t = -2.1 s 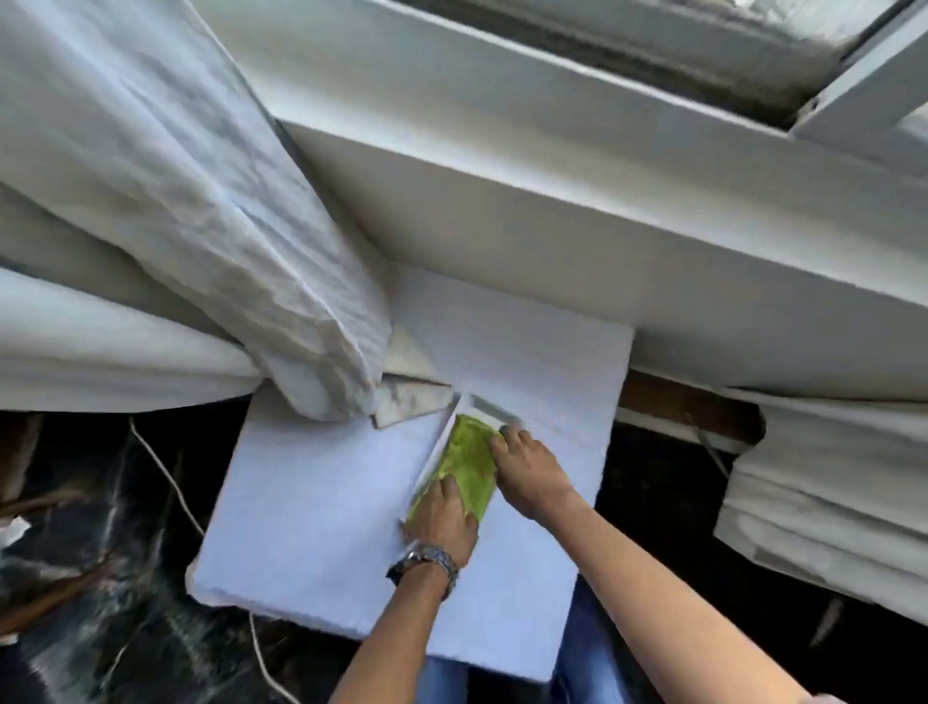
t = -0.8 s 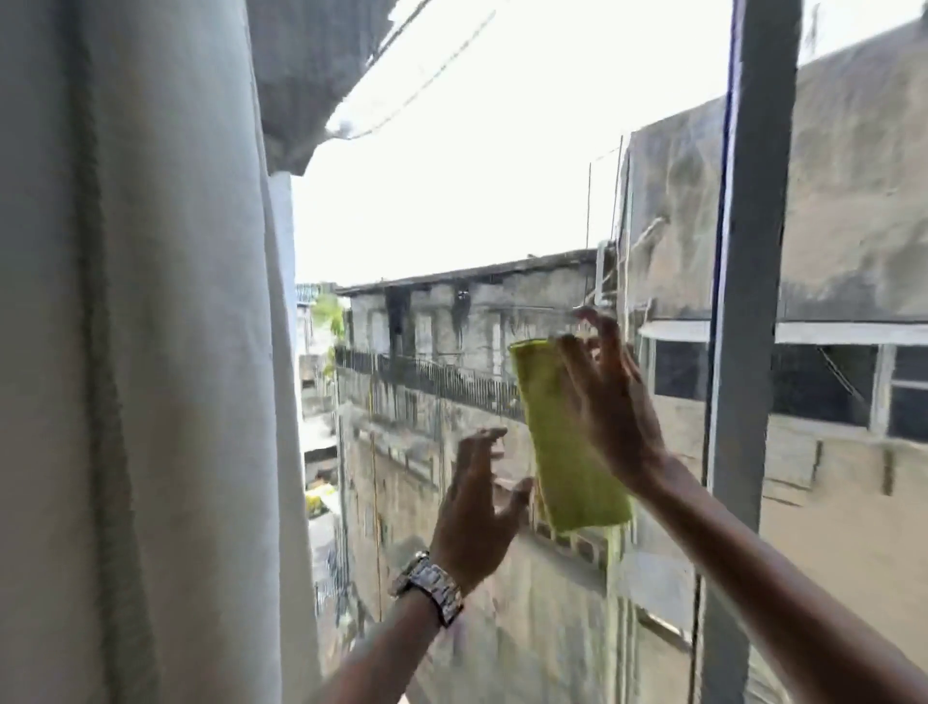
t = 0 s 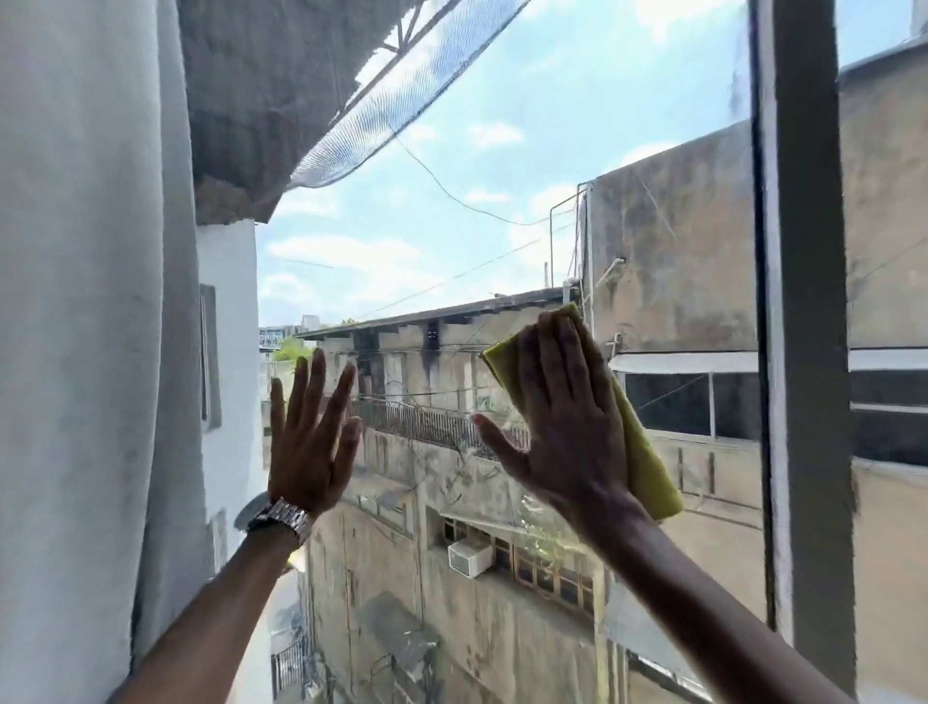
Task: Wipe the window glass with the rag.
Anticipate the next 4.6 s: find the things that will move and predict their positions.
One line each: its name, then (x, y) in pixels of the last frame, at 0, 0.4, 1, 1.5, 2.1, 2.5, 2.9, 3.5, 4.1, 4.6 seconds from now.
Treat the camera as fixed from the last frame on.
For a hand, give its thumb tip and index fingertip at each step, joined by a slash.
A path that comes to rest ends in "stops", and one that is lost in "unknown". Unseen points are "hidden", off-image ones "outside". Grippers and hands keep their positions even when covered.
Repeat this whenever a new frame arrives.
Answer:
folded green rag: (581, 417) (497, 556) (567, 396) (542, 433) (594, 492) (606, 575) (534, 547) (541, 572) (494, 489) (533, 548)
left hand: (354, 411)/(345, 363) (340, 418)/(339, 366) (340, 419)/(339, 369) (341, 423)/(339, 370) (341, 424)/(337, 371) (342, 422)/(338, 371) (335, 420)/(326, 368) (326, 419)/(318, 370) stops
right hand: (478, 411)/(537, 330) (421, 638)/(417, 516) (451, 400)/(535, 316) (443, 432)/(511, 347) (490, 503)/(545, 401) (502, 622)/(537, 496) (428, 572)/(471, 472) (442, 619)/(469, 503) (402, 532)/(432, 426) (442, 511)/(495, 443)

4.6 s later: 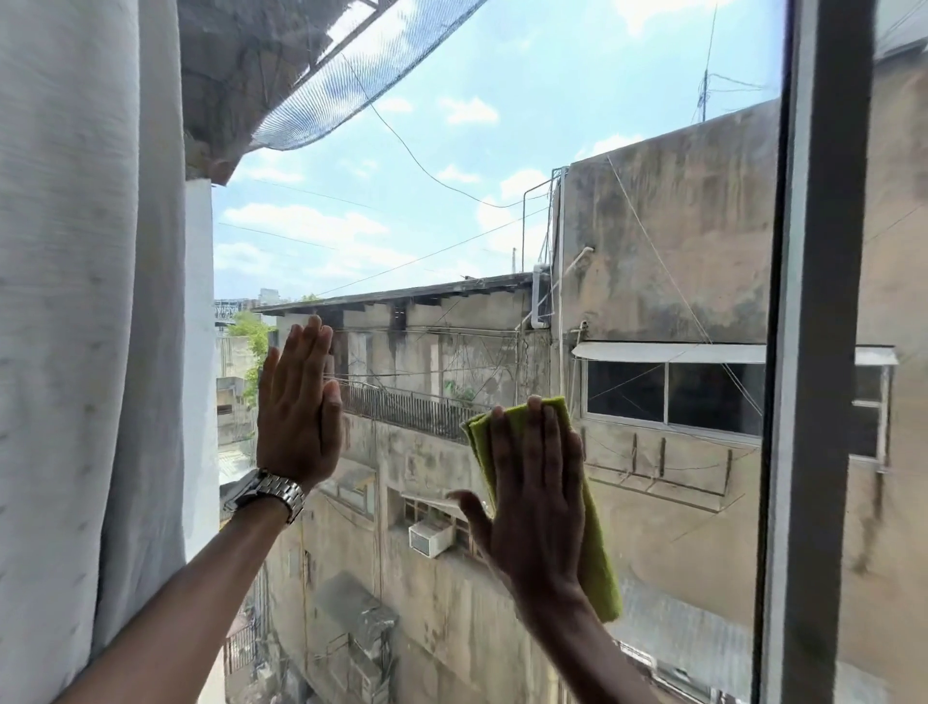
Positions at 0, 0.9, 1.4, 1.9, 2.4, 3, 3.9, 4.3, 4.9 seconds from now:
folded green rag: (545, 512) (554, 468) (430, 365) (414, 392) (366, 369) (527, 411) (607, 552) (459, 309) (559, 505)
left hand: (328, 383)/(321, 331) (335, 403)/(288, 330) (251, 386)/(225, 340) (254, 387)/(225, 341) (251, 389)/(225, 342) (331, 402)/(298, 343) (336, 408)/(299, 349) (334, 408)/(300, 350) (325, 408)/(296, 350)
right hand: (456, 476)/(506, 411) (465, 459)/(517, 374) (329, 417)/(346, 307) (347, 465)/(322, 352) (285, 421)/(280, 321) (445, 401)/(492, 320) (535, 538)/(572, 452) (362, 310)/(431, 222) (496, 510)/(522, 421)

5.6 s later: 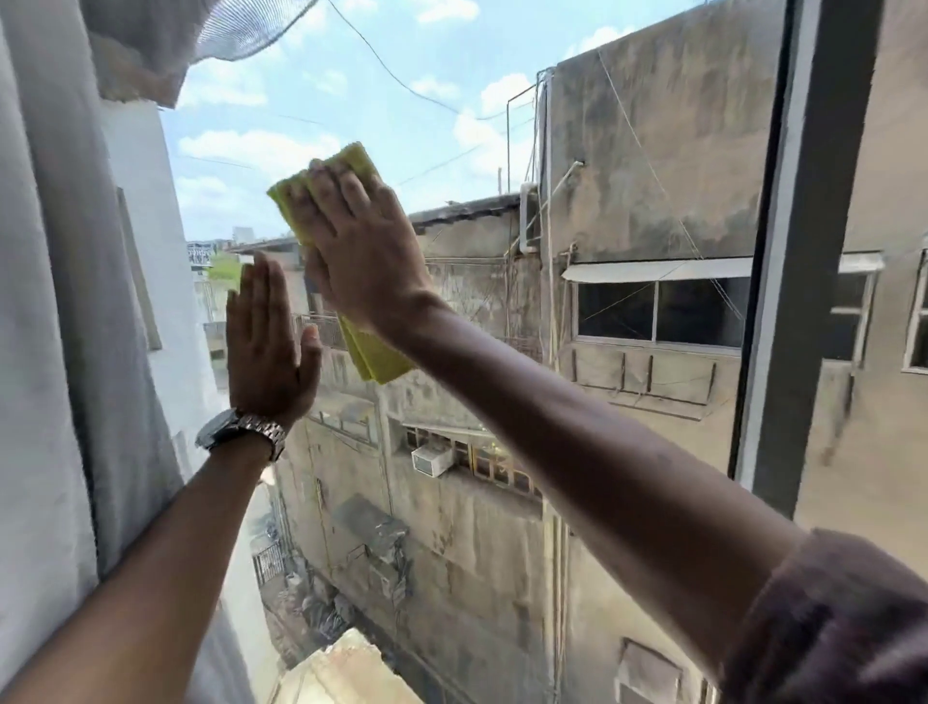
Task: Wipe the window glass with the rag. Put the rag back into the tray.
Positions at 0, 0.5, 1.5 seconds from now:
folded green rag: (352, 264) (450, 474) outside
left hand: (307, 325)/(270, 270) (456, 512)/(432, 504) outside
right hand: (307, 246)/(308, 180) (425, 408)/(433, 374) outside

